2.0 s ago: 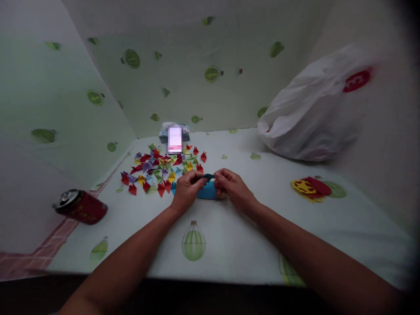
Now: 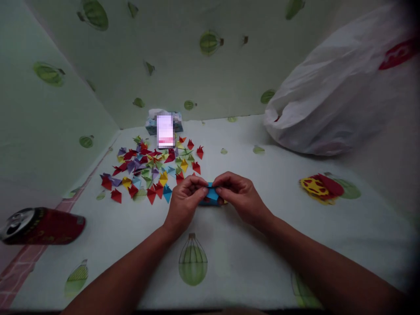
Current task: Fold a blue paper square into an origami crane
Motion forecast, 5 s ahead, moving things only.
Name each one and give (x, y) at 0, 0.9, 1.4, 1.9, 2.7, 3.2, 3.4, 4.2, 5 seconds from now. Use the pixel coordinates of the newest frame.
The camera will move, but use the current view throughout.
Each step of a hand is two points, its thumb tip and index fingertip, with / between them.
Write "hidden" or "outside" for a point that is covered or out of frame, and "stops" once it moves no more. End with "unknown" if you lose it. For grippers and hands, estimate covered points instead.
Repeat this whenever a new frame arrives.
right hand: (215, 191)/(214, 188) (217, 191)/(216, 191) (221, 180)/(218, 183) (215, 187)/(217, 190) (213, 190)/(218, 194) (214, 188)/(218, 193) (213, 189)/(218, 195) (214, 186)/(217, 196) (219, 180)/(223, 190)

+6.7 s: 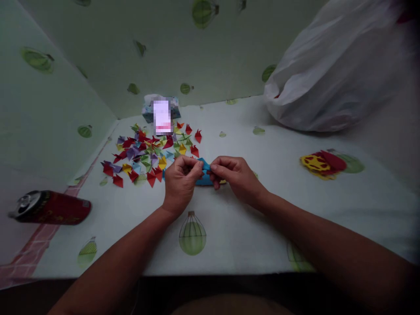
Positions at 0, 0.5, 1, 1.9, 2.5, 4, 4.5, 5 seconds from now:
left hand: (204, 162)/(199, 166) (205, 163)/(200, 165) (206, 164)/(195, 165) (205, 163)/(200, 164) (206, 162)/(202, 164) (207, 164)/(200, 155) (208, 164)/(199, 154) (208, 164)/(203, 162)

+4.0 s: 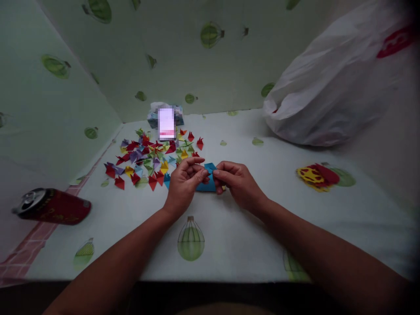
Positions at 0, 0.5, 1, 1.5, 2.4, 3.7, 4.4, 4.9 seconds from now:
left hand: (209, 170)/(203, 161) (209, 171)/(201, 160) (209, 171)/(205, 168) (208, 171)/(204, 169) (211, 173)/(208, 166) (206, 168)/(206, 163) (210, 172)/(206, 165) (207, 169)/(204, 173)
right hand: (211, 171)/(219, 180) (209, 173)/(218, 182) (211, 171)/(216, 179) (211, 172)/(212, 171) (211, 170)/(213, 168) (211, 172)/(214, 171) (212, 170)/(215, 170) (217, 163)/(215, 171)

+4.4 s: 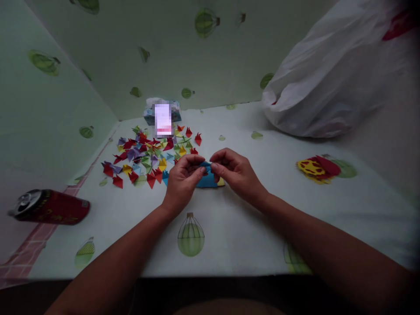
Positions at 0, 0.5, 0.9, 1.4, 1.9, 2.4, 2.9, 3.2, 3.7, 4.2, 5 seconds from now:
blue origami paper: (206, 168) (206, 169) (207, 168) (207, 167) (207, 168) (208, 170) (208, 168) (208, 170) (207, 176) stops
left hand: (208, 168)/(203, 161) (205, 165)/(202, 169) (206, 167)/(203, 170) (207, 168)/(204, 168) (207, 171)/(204, 169) (208, 169)/(205, 169) (209, 168)/(204, 165) (209, 169)/(208, 167) (208, 168)/(208, 171) stops
right hand: (210, 166)/(213, 165) (215, 158)/(213, 166) (210, 166)/(212, 166) (211, 166)/(213, 163) (208, 168)/(214, 167) (210, 168)/(214, 169) (209, 168)/(215, 170) (210, 167)/(213, 169) (209, 170)/(212, 171) (210, 170)/(211, 174) (210, 168)/(210, 174)

